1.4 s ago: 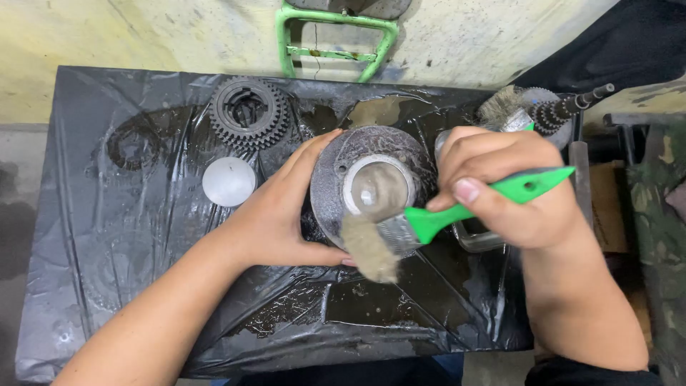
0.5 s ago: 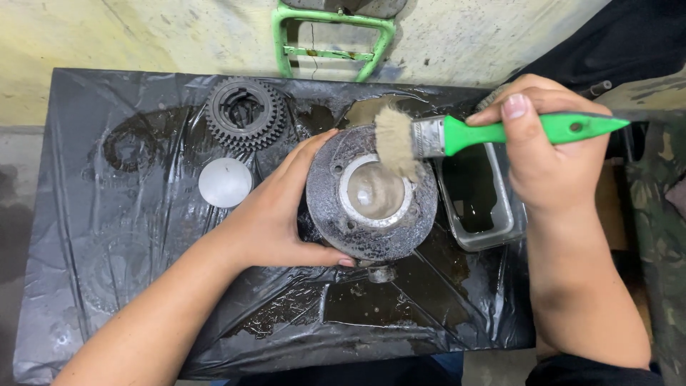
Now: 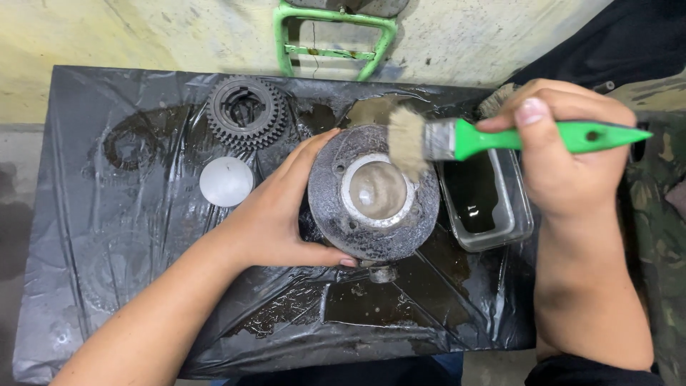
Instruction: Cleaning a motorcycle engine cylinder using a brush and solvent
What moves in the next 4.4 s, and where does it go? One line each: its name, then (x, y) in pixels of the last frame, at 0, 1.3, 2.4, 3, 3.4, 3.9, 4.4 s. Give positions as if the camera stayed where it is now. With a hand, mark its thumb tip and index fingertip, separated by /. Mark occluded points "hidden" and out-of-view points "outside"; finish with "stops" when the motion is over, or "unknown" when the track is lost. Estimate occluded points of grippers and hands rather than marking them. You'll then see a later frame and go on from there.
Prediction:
green-handled paintbrush: (490, 139) (475, 164) (467, 189) (434, 192) (430, 194) (430, 194) (432, 187)
right hand: (522, 96)/(486, 119) (493, 150)/(476, 156) (489, 180)/(461, 180) (429, 196)/(429, 186) (423, 196)/(426, 193) (426, 190)/(428, 191) (434, 171)/(422, 181)

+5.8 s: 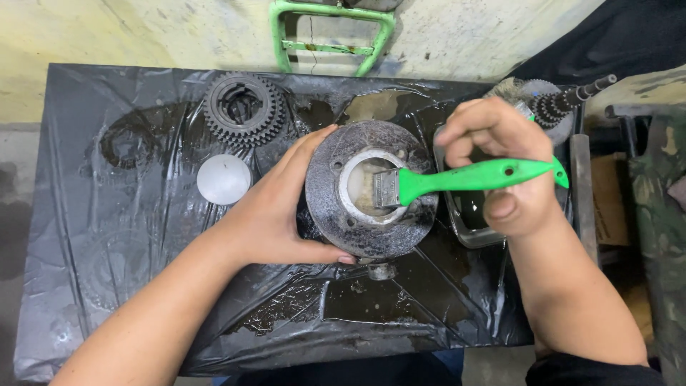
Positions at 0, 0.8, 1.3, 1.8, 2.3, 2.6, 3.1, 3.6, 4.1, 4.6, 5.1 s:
green-handled paintbrush: (434, 182) (424, 193) (429, 181) (430, 179) (432, 177) stops
right hand: (502, 208)/(445, 142) (451, 166)/(441, 195) (462, 158)/(446, 173) (460, 170)/(434, 171) (465, 185)/(440, 183) (462, 192)/(443, 181) (460, 194)/(443, 180) (469, 200)/(439, 175) (468, 200)/(441, 178) (469, 200)/(440, 174) (467, 198)/(440, 170)

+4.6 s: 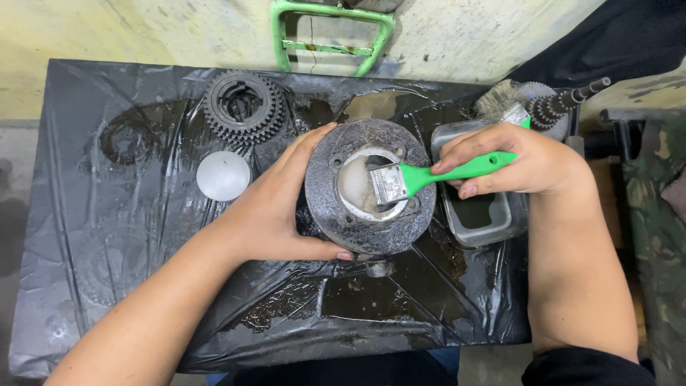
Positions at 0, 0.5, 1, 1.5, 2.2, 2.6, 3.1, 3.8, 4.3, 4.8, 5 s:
green-handled paintbrush: (430, 174) (431, 173) (448, 163) (455, 154) (457, 147) (475, 141) (522, 127) (511, 167) (516, 167) (427, 187) (419, 192)
right hand: (466, 200)/(437, 173) (463, 197)/(437, 169) (486, 184)/(458, 157) (516, 139)/(468, 136) (499, 106)/(468, 128) (527, 92)/(494, 124) (611, 77)/(556, 116) (544, 192)/(535, 153) (548, 186)/(540, 157) (414, 184)/(422, 180) (398, 210)/(417, 190)

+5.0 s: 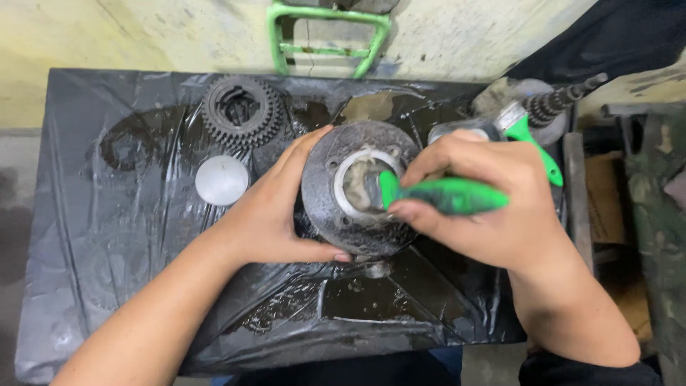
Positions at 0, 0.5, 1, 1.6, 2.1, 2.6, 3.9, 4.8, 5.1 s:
green-handled paintbrush: (411, 193) (379, 182) (409, 178) (417, 168) (429, 167) (400, 173) (411, 176) (414, 188) (414, 176)
right hand: (390, 211)/(409, 191) (334, 193)/(382, 187) (406, 236)/(400, 192) (431, 177)/(429, 154) (448, 164)/(443, 149) (403, 143)/(401, 161) (424, 127)/(417, 168) (413, 204)/(411, 191) (430, 163)/(425, 176)

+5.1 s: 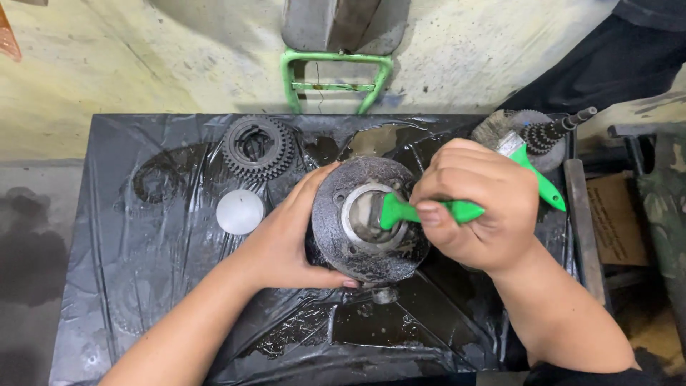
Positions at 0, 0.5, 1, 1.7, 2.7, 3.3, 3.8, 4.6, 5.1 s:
green-handled paintbrush: (409, 212) (410, 221) (410, 236) (412, 228) (404, 218) (405, 221) (448, 226) (404, 220) (407, 219)
right hand: (421, 204)/(421, 211) (415, 242)/(414, 219) (413, 284)/(415, 240) (422, 242)/(415, 227) (408, 226)/(408, 217) (401, 232)/(403, 225) (494, 261)/(463, 220) (418, 223)/(407, 218) (391, 216)/(408, 224)

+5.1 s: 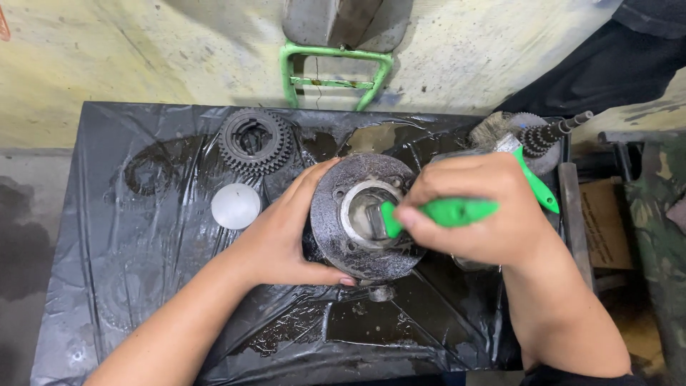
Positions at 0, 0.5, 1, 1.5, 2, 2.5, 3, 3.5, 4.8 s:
green-handled paintbrush: (409, 216) (408, 211) (421, 211) (468, 206) (420, 216) (409, 216) (406, 212) (410, 218) (406, 211)
right hand: (393, 212)/(410, 221) (383, 212)/(404, 212) (404, 202)/(424, 211) (476, 175)/(469, 194) (405, 212)/(416, 220) (410, 199)/(411, 215) (380, 217)/(408, 218) (391, 209)/(422, 224) (376, 226)/(408, 214)

